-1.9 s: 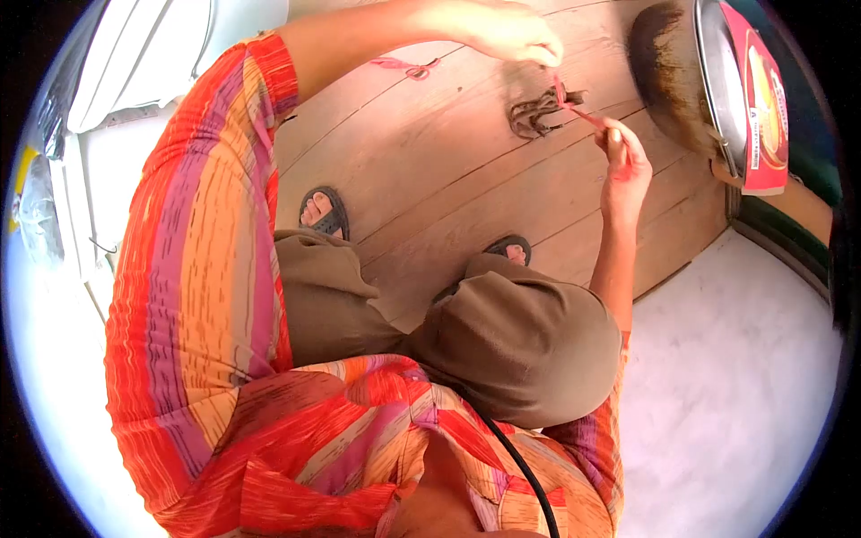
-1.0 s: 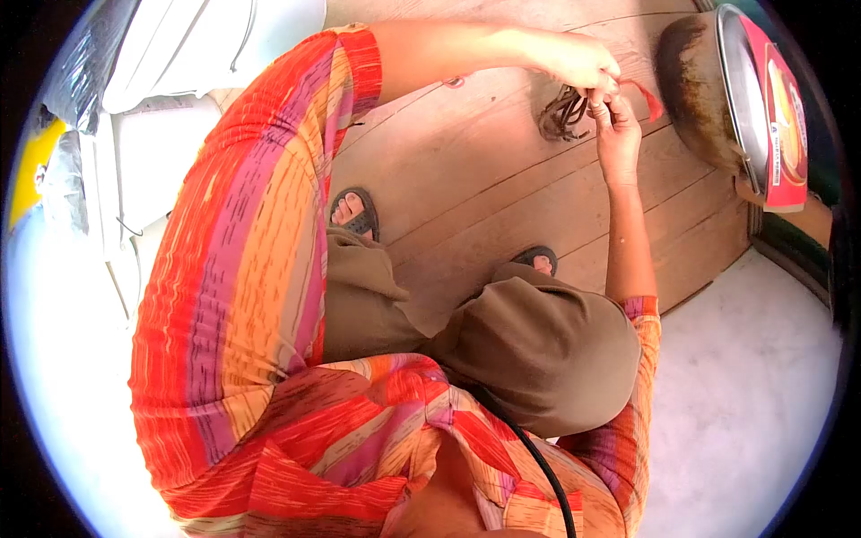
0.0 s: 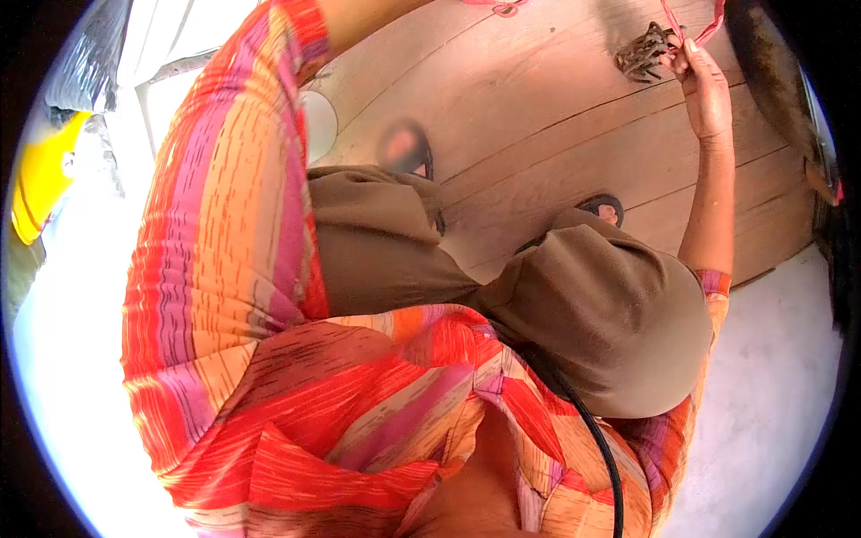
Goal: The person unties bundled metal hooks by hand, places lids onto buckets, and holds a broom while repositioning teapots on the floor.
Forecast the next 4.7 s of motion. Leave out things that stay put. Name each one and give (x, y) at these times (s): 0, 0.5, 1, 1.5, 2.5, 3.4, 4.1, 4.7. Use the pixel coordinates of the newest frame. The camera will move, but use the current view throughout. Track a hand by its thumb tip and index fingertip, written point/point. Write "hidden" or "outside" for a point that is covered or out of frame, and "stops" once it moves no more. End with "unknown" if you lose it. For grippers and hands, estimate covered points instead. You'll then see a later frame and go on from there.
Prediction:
bundle of metal hooks with red string: (646, 52) (647, 49) (656, 9) (674, 88) (694, 109) (692, 119) (665, 107) (684, 83)
left hand: (521, 5)/(517, 10) (526, 170)/(557, 171) outside (662, 65)/(656, 52) (702, 92)/(703, 87) (704, 106)/(696, 93) (618, 102)/(656, 66) (692, 83)/(684, 77)
right hand: (688, 44)/(672, 44) (688, 48)/(675, 48) (712, 31)/(693, 38) (695, 64)/(679, 65) (714, 111)/(721, 103) (719, 127)/(711, 116) (697, 112)/(690, 108) (699, 110)/(709, 96)

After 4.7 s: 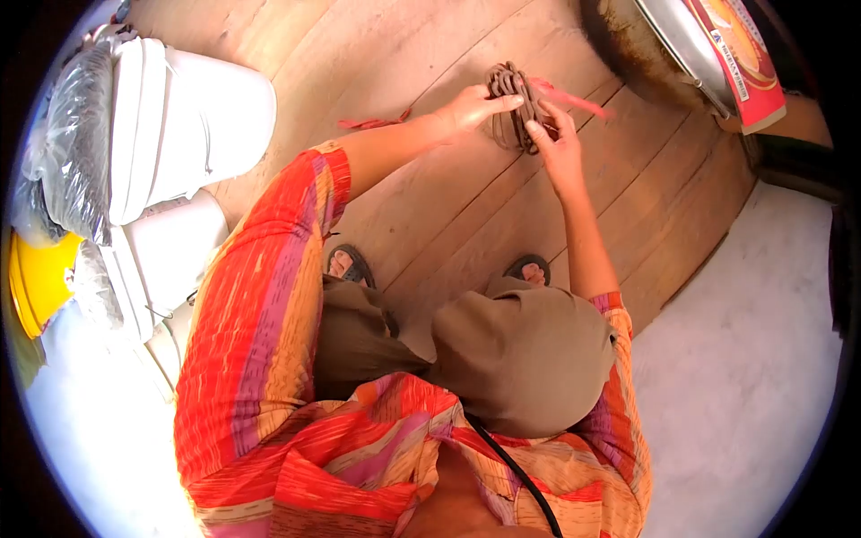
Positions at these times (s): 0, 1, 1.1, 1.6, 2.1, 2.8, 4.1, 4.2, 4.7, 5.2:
bundle of metal hooks with red string: (514, 106) (498, 86) (501, 105) (513, 136) (491, 115) (475, 112) (496, 125) (497, 123) (509, 115) (477, 107)
left hand: (519, 103)/(519, 101) (521, 66)/(520, 70) (522, 85)/(522, 84) (496, 137)/(508, 125) (481, 107)/(504, 98) (482, 94)/(493, 97) (494, 117)/(502, 114) (490, 116)/(500, 112) (515, 119)/(516, 101) (478, 103)/(487, 88)
right hand: (530, 121)/(542, 103) (525, 97)/(525, 92) (513, 104)/(512, 106) (508, 147)/(516, 136) (504, 117)/(503, 106) (516, 144)/(509, 138) (494, 134)/(501, 131) (488, 133)/(496, 127) (508, 122)/(514, 122) (477, 118)/(488, 114)

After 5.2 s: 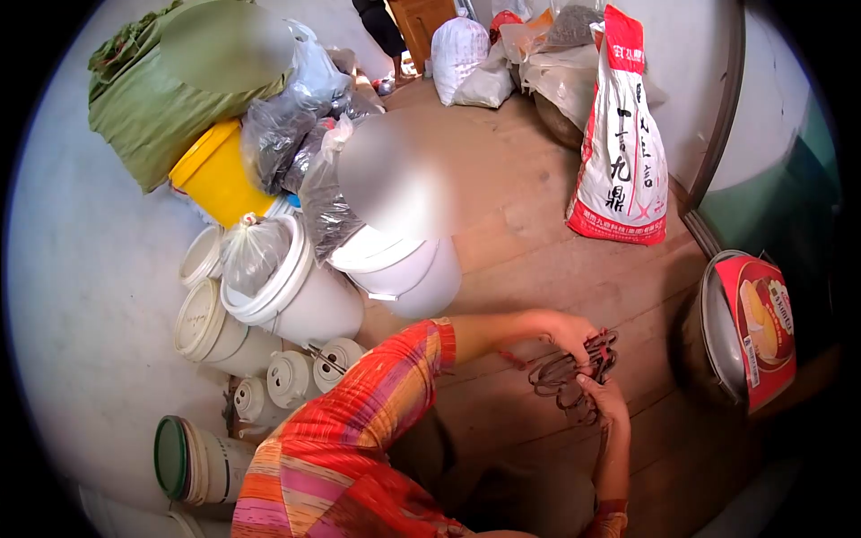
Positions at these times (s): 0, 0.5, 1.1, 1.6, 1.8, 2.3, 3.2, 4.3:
bundle of metal hooks with red string: (581, 371) (583, 373) (591, 389) (588, 396) (594, 391) (604, 392) (583, 381) (464, 244)
left hand: (584, 369)/(591, 363) (585, 374)/(599, 366) (588, 388)/(602, 375) (576, 387)/(588, 387) (576, 369)/(586, 371) (585, 371)/(589, 373) (580, 404)/(595, 389) (449, 263)/(461, 231)
right hand: (578, 377)/(583, 378) (585, 377)/(589, 378) (586, 392)/(593, 385) (591, 414)/(592, 393) (599, 425)/(594, 392) (604, 408)/(597, 400) (572, 383)/(588, 372) unknown

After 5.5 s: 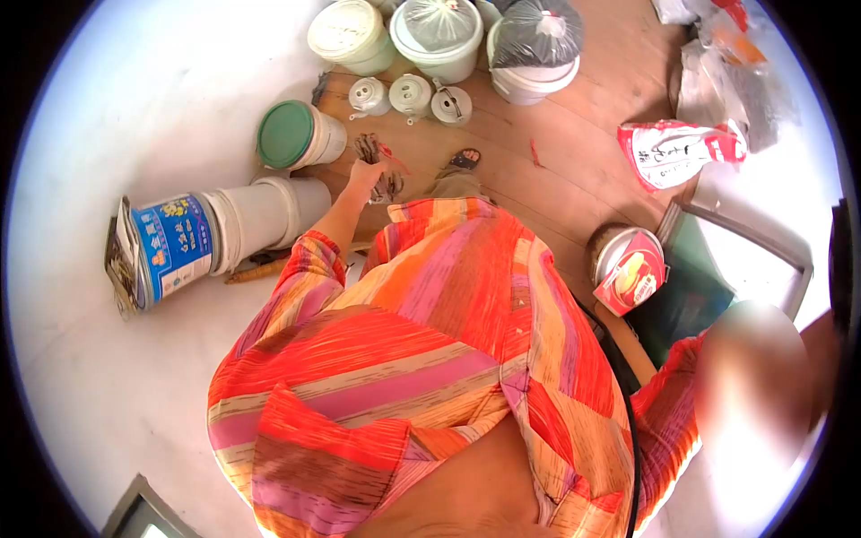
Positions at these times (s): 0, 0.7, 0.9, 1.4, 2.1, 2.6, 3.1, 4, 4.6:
bundle of metal hooks with red string: (378, 167) (356, 149) (350, 144) (349, 169) (315, 214) (287, 237) (283, 218) (255, 139) (236, 116)
left hand: (388, 164)/(384, 161) (386, 114)/(373, 112) (375, 131)/(359, 131) (360, 168)/(347, 173) (317, 215)/(311, 231) (281, 234)/(281, 235) (274, 219)/(277, 220) (251, 135)/(247, 135) (223, 118)/(237, 117)

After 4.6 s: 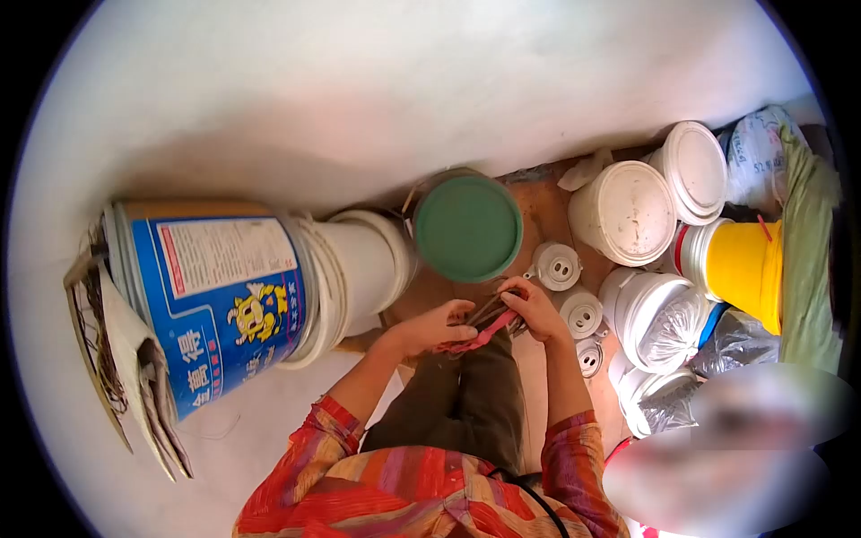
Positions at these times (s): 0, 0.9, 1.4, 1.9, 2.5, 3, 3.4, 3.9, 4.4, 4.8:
bundle of metal hooks with red string: (483, 324) (388, 191) (391, 198) (394, 200) (395, 197) (425, 204) hidden hidden hidden hidden
bucket with green lid: (467, 226) (467, 226) (467, 226) (467, 226) (467, 230) (486, 228) stops
left hand: (473, 326)/(477, 305) (375, 210)/(369, 206) (381, 209)/(375, 209) (387, 207)/(381, 209) (387, 203)/(380, 201) (424, 210)/(422, 204) (413, 215)/(410, 209) (406, 210)/(400, 202) (444, 197)/(441, 206) (462, 225)/(447, 224)
right hand: (504, 297)/(500, 292) (574, 328)/(570, 324) (530, 323)/(527, 319) (516, 268)/(522, 269) (508, 247)/(523, 238) (517, 258)/(533, 257) (515, 258)/(534, 258) (514, 258)/(535, 256) (513, 259)/(536, 256) (524, 242)/(544, 237)

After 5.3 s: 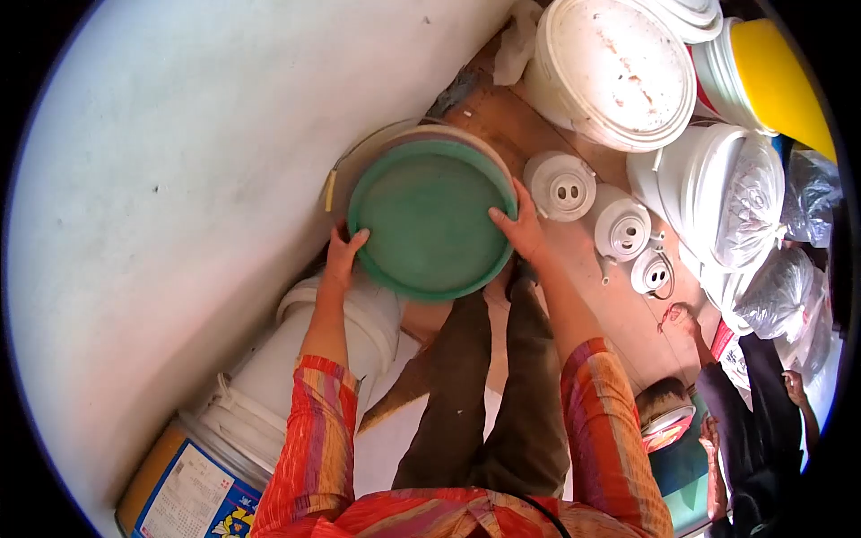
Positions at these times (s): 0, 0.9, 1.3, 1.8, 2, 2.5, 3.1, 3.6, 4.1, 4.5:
bucket with green lid: (432, 215) (414, 240) (410, 242) (408, 244) (400, 248) (392, 247) (396, 244) (388, 236) stops
left hand: (359, 228)/(344, 219) (342, 267)/(355, 259) (343, 295)/(334, 286) (440, 165)/(433, 164) (409, 167)/(404, 172) (395, 141)/(394, 144) (402, 141)/(405, 131) (535, 169)/(543, 161) (640, 140)/(650, 130) (633, 143)/(645, 135)
right hand: (491, 213)/(515, 180) (455, 213)/(468, 171) (451, 215)/(468, 175) (447, 221)/(468, 180) (429, 220)/(448, 178) (415, 207)/(432, 167) (576, 216)/(576, 208) (627, 193)/(617, 187) (613, 299)/(602, 292) (630, 319)/(619, 312)

